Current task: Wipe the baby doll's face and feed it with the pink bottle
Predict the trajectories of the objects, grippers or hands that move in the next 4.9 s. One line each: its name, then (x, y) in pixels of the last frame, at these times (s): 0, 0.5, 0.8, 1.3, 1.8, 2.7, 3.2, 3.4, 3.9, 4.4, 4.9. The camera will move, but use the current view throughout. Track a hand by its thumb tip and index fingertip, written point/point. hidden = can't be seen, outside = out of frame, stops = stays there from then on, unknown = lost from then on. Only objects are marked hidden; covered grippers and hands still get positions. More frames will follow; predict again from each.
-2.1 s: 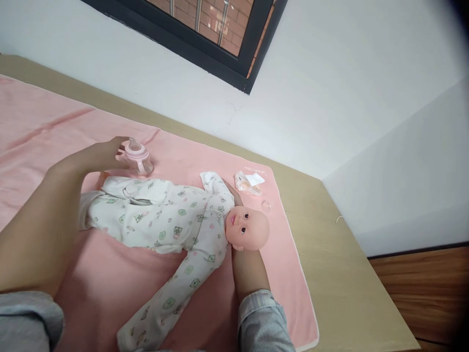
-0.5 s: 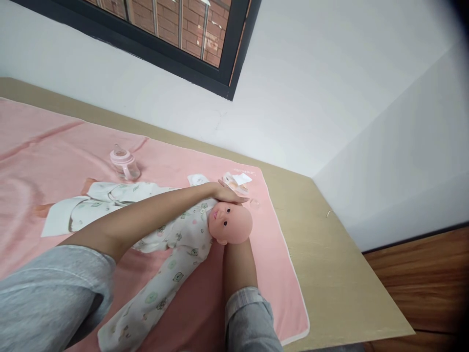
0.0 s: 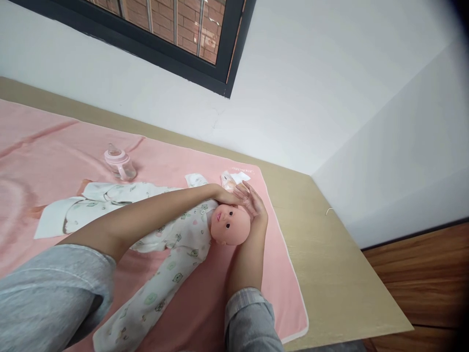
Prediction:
white wipe: (240, 177) (240, 177) (240, 177) (241, 193) (223, 196) (214, 195) (215, 222) (216, 223) (216, 224) (216, 219) (219, 215)
right hand: (249, 189)/(243, 182) (246, 188)/(240, 184) (253, 187)/(247, 183) (246, 188)/(250, 188) (227, 192)/(227, 185) (223, 196)/(222, 174) (250, 199)/(244, 184) (242, 200)/(238, 187) (238, 198)/(234, 186) (235, 197)/(232, 187) (234, 191)/(232, 189)

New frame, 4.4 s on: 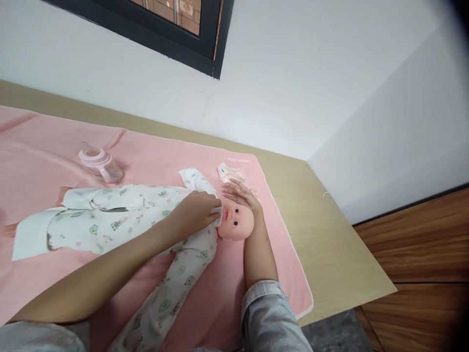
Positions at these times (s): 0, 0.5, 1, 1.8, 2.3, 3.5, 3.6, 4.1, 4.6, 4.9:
white wipe: (218, 215) (220, 211) (221, 207) (224, 209) (220, 213) (221, 208) (222, 208) (224, 204) (227, 210) (224, 204)
left hand: (213, 211)/(208, 217) (217, 208)/(221, 211) (214, 205)/(224, 209) (214, 209)/(227, 212) (212, 213)/(223, 220) (215, 207)/(221, 210) (216, 206)/(222, 209) (217, 206)/(226, 209) (218, 210)/(227, 213) (213, 204)/(224, 206)

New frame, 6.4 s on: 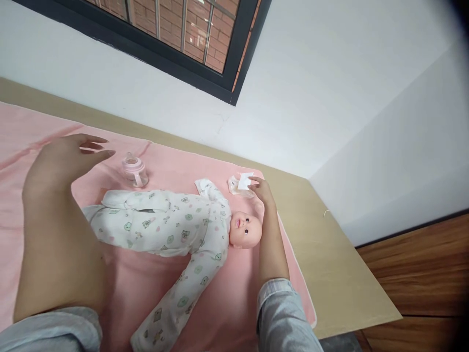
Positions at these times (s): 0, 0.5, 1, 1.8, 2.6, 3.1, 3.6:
pink baby bottle: (136, 171) (136, 171) (136, 171) (153, 163) (222, 191) (228, 191) (273, 188)
clear bottle cap: (261, 205) (261, 205) (261, 204) (260, 206) (254, 186) (246, 188) (284, 185)
left hand: (115, 155)/(107, 146) (135, 170)/(118, 150) (141, 176)/(137, 161) (165, 168)/(150, 150) (226, 201)/(229, 181) (227, 202)/(228, 172) (234, 211)/(243, 196)
right hand: (250, 187)/(248, 178) (262, 192)/(260, 186) (257, 201)/(264, 195) (257, 209)/(262, 198) (240, 191)/(256, 166) (223, 198)/(254, 168) (269, 188)/(298, 175)

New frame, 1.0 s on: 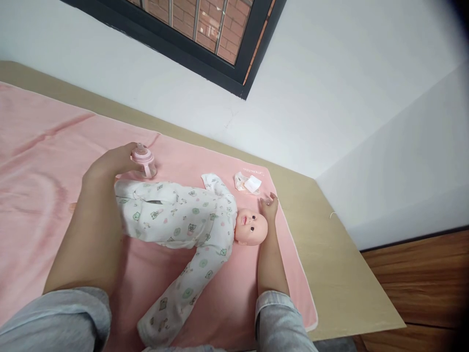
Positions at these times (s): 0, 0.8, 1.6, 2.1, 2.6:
pink baby bottle: (144, 161) (161, 154) (230, 186) (236, 187) (281, 187)
clear bottle cap: (266, 201) (266, 203) (264, 183) (256, 185) (293, 183)
left hand: (149, 166)/(146, 152) (173, 160)/(158, 141) (233, 197)/(238, 177) (234, 198)/(236, 167) (242, 207)/(252, 193)
right hand: (262, 198)/(270, 193) (262, 206)/(268, 195) (250, 188)/(267, 163) (231, 194)/(264, 164) (277, 185)/(308, 174)

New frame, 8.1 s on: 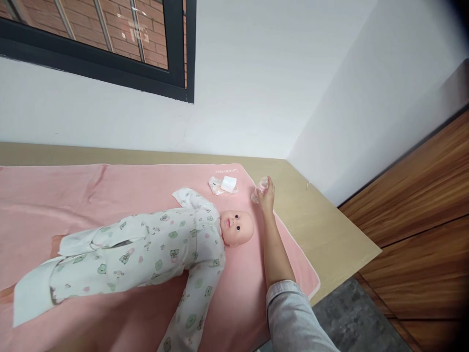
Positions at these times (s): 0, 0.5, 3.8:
pink baby bottle: (259, 192) (258, 185) (113, 201)
clear bottle cap: (264, 184) (267, 177) (254, 199)
right hand: (259, 190)/(268, 177) (259, 184)/(272, 171) (257, 192)/(261, 188)

